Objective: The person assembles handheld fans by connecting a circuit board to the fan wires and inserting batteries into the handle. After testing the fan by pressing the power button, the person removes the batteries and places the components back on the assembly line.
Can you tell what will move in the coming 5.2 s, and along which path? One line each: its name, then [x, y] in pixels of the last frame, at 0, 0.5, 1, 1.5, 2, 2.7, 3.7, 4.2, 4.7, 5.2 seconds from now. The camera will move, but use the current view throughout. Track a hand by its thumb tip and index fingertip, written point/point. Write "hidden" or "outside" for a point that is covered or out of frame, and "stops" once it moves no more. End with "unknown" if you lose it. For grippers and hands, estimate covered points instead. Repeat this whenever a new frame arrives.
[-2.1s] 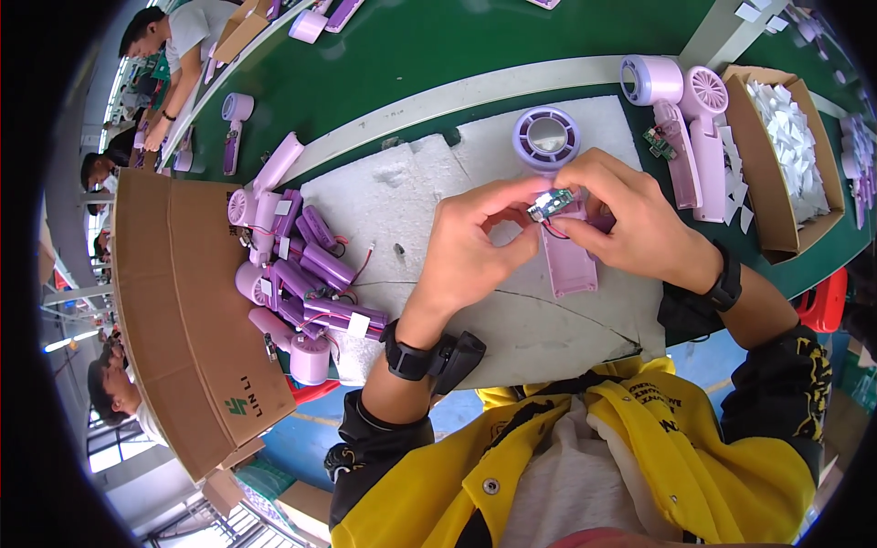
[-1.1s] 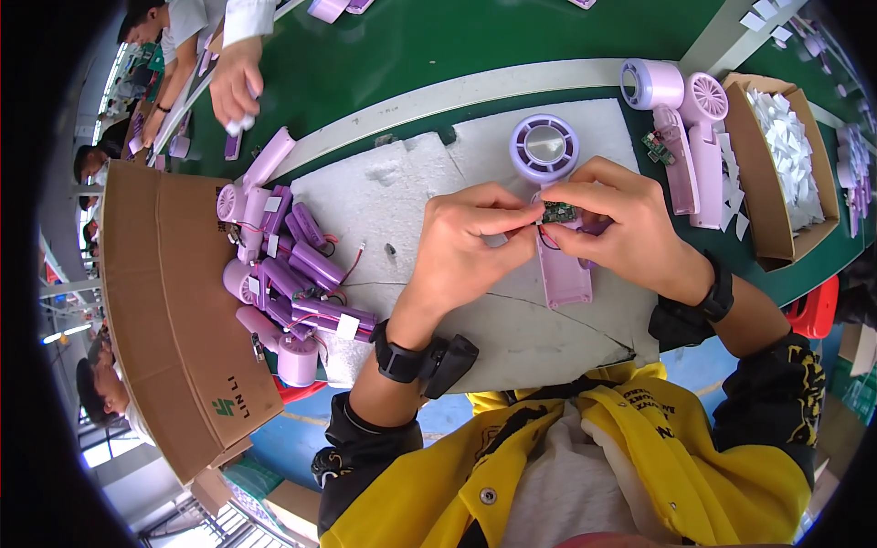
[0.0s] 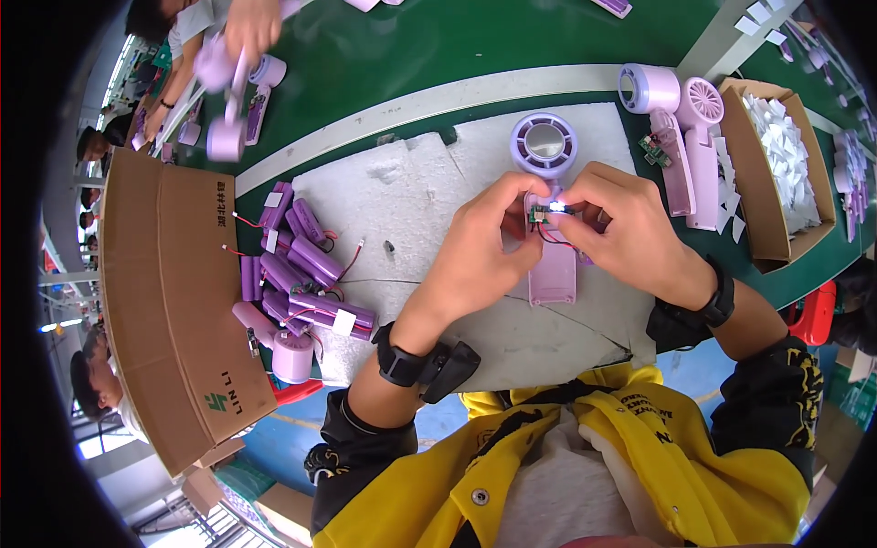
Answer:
lilac handheld fan with open handle: [548, 199] [550, 199] [555, 197] [554, 196] [553, 196] [552, 197] [521, 191] [512, 190] [517, 187] [519, 187]
small green circuit board: [548, 212] [549, 215] [550, 215] [550, 214] [555, 217] [560, 213] [522, 208] stops
purple two-cell battery pack: [586, 252] hidden hidden hidden hidden [604, 230] [580, 226] stops
white adhesive backing paper: hidden hidden hidden hidden hidden [622, 226] [588, 226] [579, 224] [582, 223] [586, 216]
left hand: [530, 235]/[541, 192] [537, 237]/[545, 195] [544, 236]/[550, 192] [542, 241]/[550, 191] [546, 222]/[553, 187] [529, 220]/[559, 201] [506, 229]/[528, 191] [491, 228]/[520, 190] [496, 228]/[522, 189] [502, 225]/[525, 187]
right hand: [559, 218]/[566, 202] [565, 221]/[563, 206] [568, 223]/[563, 207] [571, 220]/[564, 204] [571, 221]/[563, 201] [594, 239]/[597, 212] [605, 249]/[607, 235] [598, 243]/[604, 237] [604, 249]/[606, 240] [607, 244]/[604, 233]

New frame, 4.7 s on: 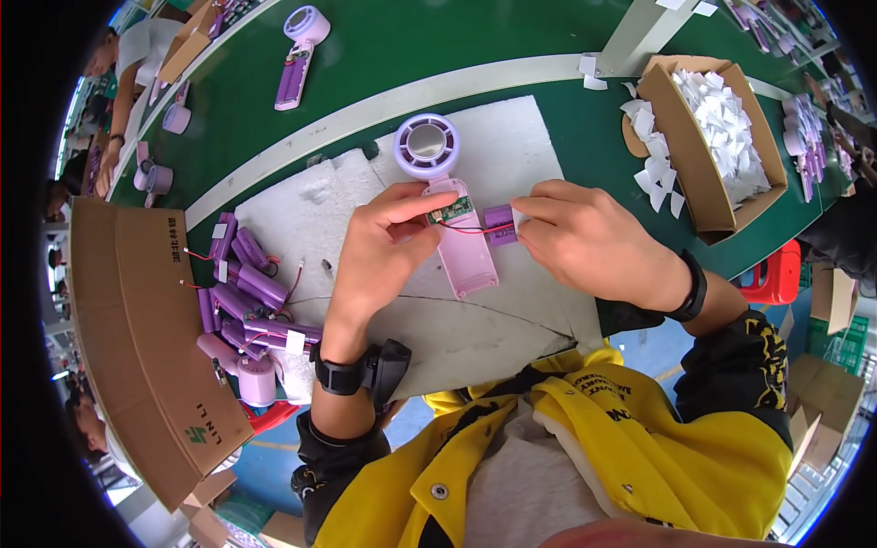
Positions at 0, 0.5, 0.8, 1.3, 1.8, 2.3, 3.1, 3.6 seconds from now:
small green circuit board: [451, 211] [453, 208] [460, 205] [463, 202] [468, 203] [469, 203] [476, 204] [482, 200]
purple two-cell battery pack: [513, 223] [515, 221] [528, 217] [528, 217] [533, 247] [530, 249] [490, 256] [491, 248]
white adhesive backing paper: [518, 219] [521, 212] [541, 212] hidden hidden hidden hidden hidden
left hand: [433, 234]/[454, 193] [439, 230]/[457, 190] [447, 225]/[464, 188] [454, 225]/[469, 186] [464, 226]/[473, 187] [463, 222]/[469, 189] [462, 219]/[474, 185] [457, 217]/[478, 185]
right hand: [544, 242]/[543, 233] [546, 237]/[541, 227] [571, 210]/[568, 194] [546, 207]/[518, 162] [549, 282]/[487, 204] [557, 294]/[495, 206] [518, 291]/[486, 239] [516, 277]/[509, 251]

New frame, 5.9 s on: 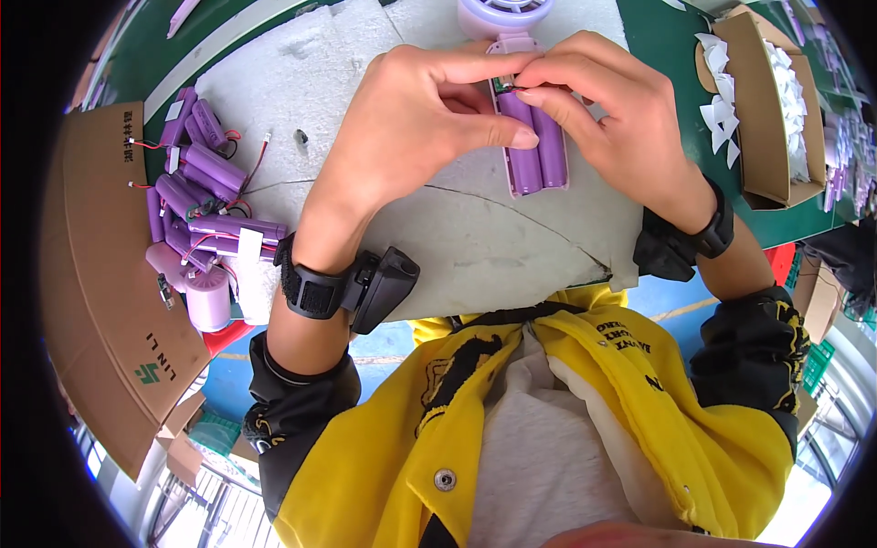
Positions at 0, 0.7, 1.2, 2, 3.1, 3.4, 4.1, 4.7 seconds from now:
lilac handheld fan with open handle: [518, 68] [540, 73] [581, 69] outside outside outside outside hidden
small green circuit board: [510, 82] [535, 94] [562, 78] hidden hidden hidden hidden hidden
purple two-cell battery pack: [533, 141] [550, 149] [586, 129] outside outside outside outside hidden
lilac handheld fan with open handle: hidden hidden hidden outside outside outside [554, 82] [546, 86]
small green circuit board: hidden hidden hidden hidden hidden hidden [516, 98] [502, 124]
purple two-cell battery pack: [212, 173] [212, 173] [212, 173] [230, 173] outside outside [613, 33] [635, 100]
left hand: [523, 137]/[535, 70] [536, 147]/[546, 83] [569, 120]/[573, 57] [593, 57]/[593, 51] [586, 96]/[592, 90] [578, 88]/[583, 80] [543, 128]/[532, 82] [502, 146]/[511, 113]
right hand: [535, 96]/[527, 77] [559, 119]/[553, 106] [586, 165]/[576, 84] [286, 129]/[270, 104] outside outside [586, 69]/[604, 33] [564, 95]/[608, 84]

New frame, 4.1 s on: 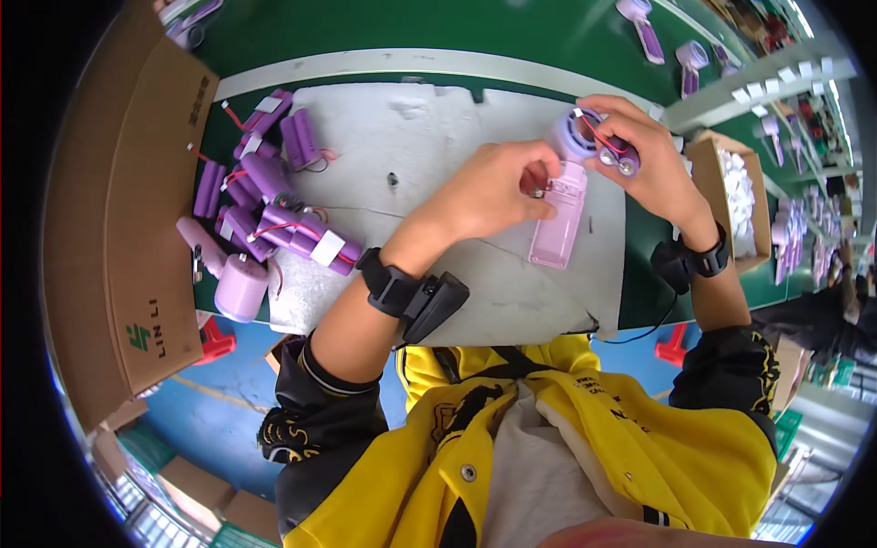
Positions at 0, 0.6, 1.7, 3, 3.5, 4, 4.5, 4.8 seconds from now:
small green circuit board: [537, 190] [529, 207] [534, 212] [542, 196] [535, 203] [538, 195] [531, 190] [528, 187]
purple two-cell battery pack: [617, 152] [625, 197] [590, 223] [619, 204] [615, 199] [631, 188] [634, 203] [627, 204]
left hand: [554, 215]/[551, 181] [526, 223]/[537, 200] [526, 225]/[549, 206] [530, 220]/[553, 199] [526, 217]/[548, 194] [527, 219]/[550, 198] [528, 210]/[545, 182] [534, 208]/[542, 179]
right hand: [589, 175]/[607, 150] [573, 193]/[605, 187] [556, 220]/[568, 198] [564, 207]/[572, 186] [558, 202]/[564, 185] [579, 187]/[582, 179] [575, 197]/[579, 188] [564, 205]/[566, 192]

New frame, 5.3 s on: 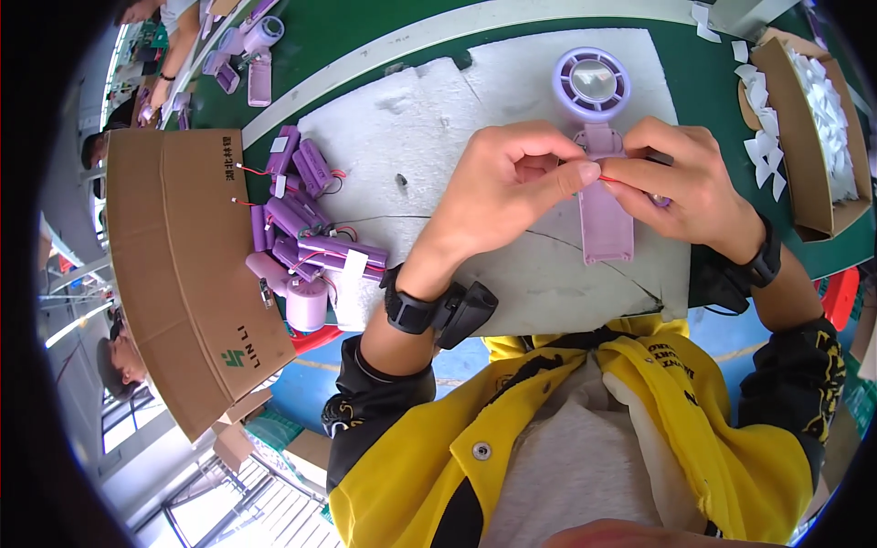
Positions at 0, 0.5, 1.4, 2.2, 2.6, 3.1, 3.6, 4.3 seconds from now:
small green circuit board: [575, 164] [558, 167] [571, 152] [594, 150] [600, 149] [604, 146] [608, 146] [603, 139]
purple two-cell battery pack: [659, 178] [645, 167] [656, 174] [651, 182] [650, 177] [652, 175] [654, 173] [662, 154]
left hand: [590, 176]/[588, 169] [566, 191]/[581, 154] [569, 188]/[575, 148] [573, 177]/[604, 131] [572, 174]/[589, 131] [575, 168]/[590, 135] [578, 168]/[592, 138] [577, 165]/[593, 127]
right hand: [616, 182]/[609, 168] [613, 182]/[601, 172] [615, 181]/[605, 169] [610, 164]/[612, 124] [605, 164]/[606, 125] [607, 164]/[609, 120] [609, 163]/[608, 125] [614, 149]/[621, 125]

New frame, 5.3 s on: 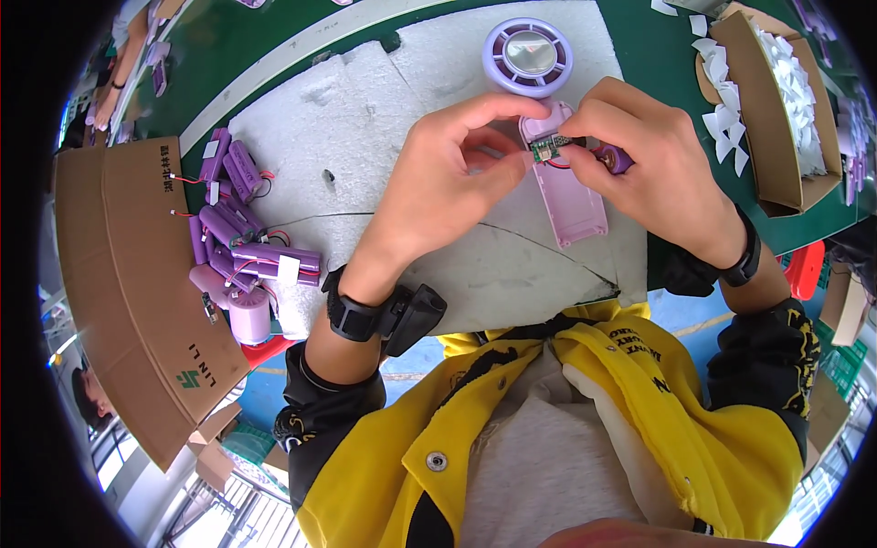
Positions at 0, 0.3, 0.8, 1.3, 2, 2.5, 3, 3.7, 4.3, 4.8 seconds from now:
lilac handheld fan with open handle: [547, 123] [545, 121] [544, 120] [546, 117] [506, 97] [502, 95] [506, 100] [509, 100] [502, 96] [497, 96]
small green circuit board: [551, 147] [552, 139] [554, 135] [553, 136] [510, 110] [506, 115] [509, 116] [515, 113] [505, 109] [504, 105]
purple two-cell battery pack: [614, 156] [612, 152] [613, 150] [616, 136] [598, 143] [576, 135] [578, 132] [581, 131] [579, 120] [579, 120]
white adhesive backing paper: hidden hidden hidden hidden hidden [589, 126] [584, 124] [588, 122] [623, 88] hidden
left hand: [522, 165]/[546, 116] [523, 158]/[546, 114] [525, 153]/[546, 114] [519, 145]/[555, 116] [485, 132]/[517, 91] [487, 139]/[513, 98] [493, 137]/[515, 98] [507, 137]/[525, 98] [491, 128]/[509, 93] [492, 126]/[510, 91]
right hand: [575, 151]/[577, 131] [572, 144]/[570, 125] [572, 139]/[567, 115] [566, 135]/[588, 117] [589, 166]/[565, 131] [614, 158]/[605, 138] [606, 159]/[606, 146] [605, 146]/[606, 135] [646, 99]/[648, 87] outside

